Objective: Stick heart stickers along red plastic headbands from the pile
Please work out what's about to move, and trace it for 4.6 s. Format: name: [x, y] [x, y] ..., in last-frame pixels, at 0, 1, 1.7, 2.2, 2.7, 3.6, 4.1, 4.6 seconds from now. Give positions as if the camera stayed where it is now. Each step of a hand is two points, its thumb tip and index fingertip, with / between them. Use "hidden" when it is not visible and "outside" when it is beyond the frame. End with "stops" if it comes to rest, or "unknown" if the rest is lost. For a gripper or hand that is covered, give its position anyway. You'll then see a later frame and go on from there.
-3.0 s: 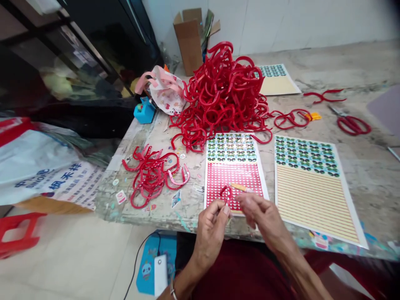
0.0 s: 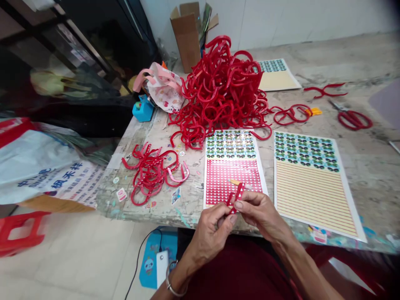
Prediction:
red plastic headband: [233, 200] [237, 197] [235, 194] [177, 174] [177, 174] [177, 174] hidden hidden
red plastic headband: hidden hidden hidden [263, 134] [240, 151] [201, 162] [200, 146] [201, 145]
left hand: [235, 217]/[235, 226] [238, 210]/[245, 218] [237, 214]/[242, 222] [188, 183]/[188, 176] [210, 179]/[212, 168] [201, 181]/[204, 182] [202, 160]/[204, 162] [204, 161]/[206, 162]
right hand: [235, 204]/[238, 209] [232, 203]/[239, 211] [239, 198]/[241, 212] [253, 148]/[250, 148] [246, 168]/[238, 166] [234, 179]/[234, 182] [213, 156]/[213, 158] [211, 158]/[212, 161]

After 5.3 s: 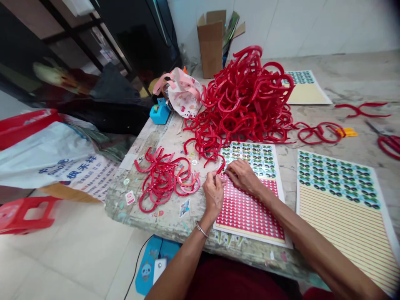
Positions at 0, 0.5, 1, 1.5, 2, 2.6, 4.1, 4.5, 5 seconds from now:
red plastic headband: [218, 157] [218, 156] [219, 157] [222, 158] [286, 151] [252, 156] [271, 184] stops
yellow craft knife: hidden hidden [228, 173] [349, 126] [327, 181] [265, 210] [268, 214] stops
heart sticker strip: hidden hidden [223, 178] [326, 137] [287, 184] [255, 177] [279, 182] stops
left hand: [219, 175]/[221, 176] [218, 176]/[221, 176] [219, 175]/[221, 176] [220, 178]/[223, 176] [269, 179]/[273, 180] [246, 183]/[248, 183] [268, 210]/[273, 214] [268, 208]/[272, 209] [267, 210]/[271, 209]
right hand: [227, 172]/[228, 173] [227, 172]/[228, 174] [225, 174]/[228, 174] [359, 116]/[356, 126] [298, 183]/[299, 181] [264, 207]/[264, 199] [274, 192]/[279, 199] [273, 192]/[279, 198] [270, 191]/[273, 196]

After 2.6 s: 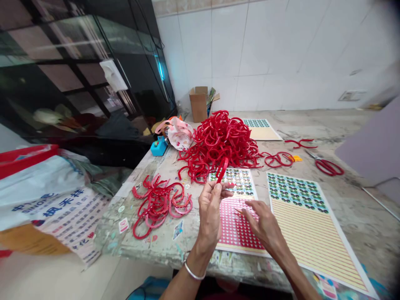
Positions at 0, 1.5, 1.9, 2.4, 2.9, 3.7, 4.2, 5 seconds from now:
red plastic headband: [223, 168] [238, 187] [238, 187] [237, 188] [236, 189] [234, 188] [233, 191] [237, 196]
heart sticker strip: [226, 181] [242, 185] [242, 184] [242, 185] [242, 186] [246, 187] [259, 192] [245, 188]
left hand: [221, 184]/[223, 186] [238, 205]/[241, 206] [238, 204]/[240, 204] [237, 205]/[240, 204] [237, 206]/[240, 206] [236, 201]/[239, 209] [235, 202]/[238, 211] [240, 210]/[246, 217]
right hand: [241, 211]/[241, 207] [239, 191]/[244, 197] [239, 192]/[244, 197] [238, 192]/[241, 196] [238, 194]/[239, 197] [240, 194]/[241, 200] [238, 199]/[236, 196] [241, 198]/[240, 199]

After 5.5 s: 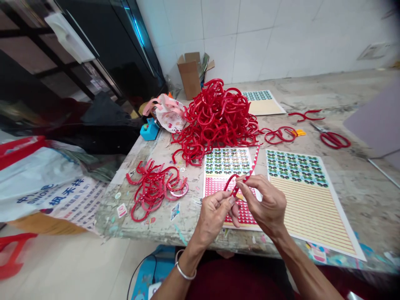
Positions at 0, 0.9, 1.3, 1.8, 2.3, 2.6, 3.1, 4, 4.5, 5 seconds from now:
red plastic headband: [233, 178] [232, 178] [228, 177] [227, 191] [227, 191] [230, 191] [231, 198] [232, 204] [237, 200] [235, 200]
heart sticker strip: [252, 167] [248, 168] [240, 170] [232, 194] [229, 187] [232, 193] [235, 189] [238, 193] [240, 196] [237, 198]
left hand: [235, 197]/[238, 204] [233, 200]/[235, 206] [234, 193]/[238, 198] [235, 209]/[238, 217] [232, 218]/[236, 216] [233, 215]/[240, 216] [231, 215]/[236, 223] [233, 216]/[235, 222] [232, 219]/[237, 220] [231, 216]/[238, 215]
right hand: [240, 186]/[240, 187] [240, 182]/[239, 183] [241, 184]/[237, 174] [231, 204]/[226, 205] [228, 210]/[230, 214] [229, 207]/[229, 211] [229, 208]/[231, 214] [228, 209]/[234, 216] [232, 205]/[234, 210] [229, 208]/[230, 210]

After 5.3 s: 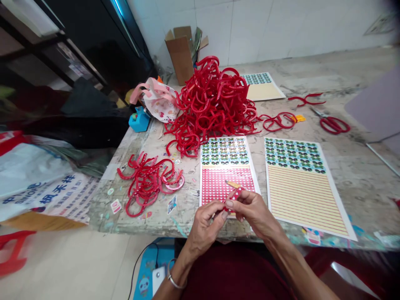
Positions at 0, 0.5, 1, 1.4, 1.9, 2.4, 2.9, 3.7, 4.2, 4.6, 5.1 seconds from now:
red plastic headband: [233, 196] [228, 198] [198, 189] [173, 180] hidden hidden hidden hidden hidden hidden hidden
red plastic headband: hidden hidden hidden [195, 139] [209, 136] [224, 159] [222, 166] [193, 160] [193, 155] stops
yellow craft knife: [234, 184] [234, 184] [234, 184] [234, 184] [234, 184] [234, 184] [234, 184] [228, 173] hidden hidden hidden
heart sticker strip: [236, 195] [230, 202] hidden hidden hidden hidden hidden hidden hidden hidden hidden
left hand: [227, 213]/[233, 215] [225, 217]/[228, 217] [198, 202]/[202, 206] [167, 185]/[159, 172] [188, 175]/[191, 172] [203, 179]/[206, 171] [212, 186]/[216, 188] [194, 179]/[198, 181] [197, 170]/[199, 172] stops
right hand: [227, 204]/[228, 203] [233, 196]/[231, 203] [223, 179]/[214, 187] [196, 141]/[197, 147] [217, 143]/[214, 141] [223, 169]/[227, 178] [226, 163]/[227, 176] [229, 176]/[230, 176] [208, 166]/[208, 167] stops

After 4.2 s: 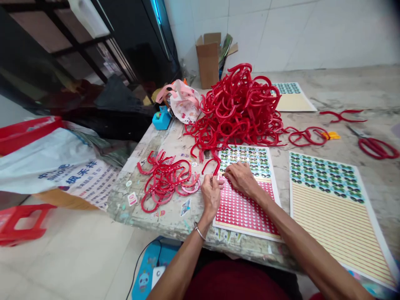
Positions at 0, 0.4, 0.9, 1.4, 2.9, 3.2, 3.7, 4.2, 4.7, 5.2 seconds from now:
red plastic headband: [213, 160] [214, 160] [215, 160] [215, 159] [216, 159] [221, 160] [245, 143] [240, 153] [246, 155] [249, 167]
yellow craft knife: hidden hidden hidden hidden [233, 170] [295, 132] [276, 157] [278, 166] [270, 184] [263, 203]
heart sticker strip: hidden hidden hidden hidden [225, 176] [284, 156] [257, 166] [250, 175] [252, 175] [264, 171]
left hand: [215, 176]/[217, 178] [216, 177]/[218, 178] [217, 178]/[219, 178] [217, 178]/[219, 178] [217, 179]/[221, 179] [221, 181]/[225, 179] [239, 161]/[243, 163] [238, 167]/[240, 170] [244, 172]/[248, 175] [247, 185]/[250, 186]
right hand: [227, 174]/[227, 174] [227, 174]/[228, 176] [226, 174]/[227, 176] [226, 174]/[227, 176] [227, 172]/[231, 172] [299, 125]/[294, 135] [264, 161]/[266, 163] [260, 173]/[276, 170] [267, 180]/[254, 177] [267, 179]/[270, 185]

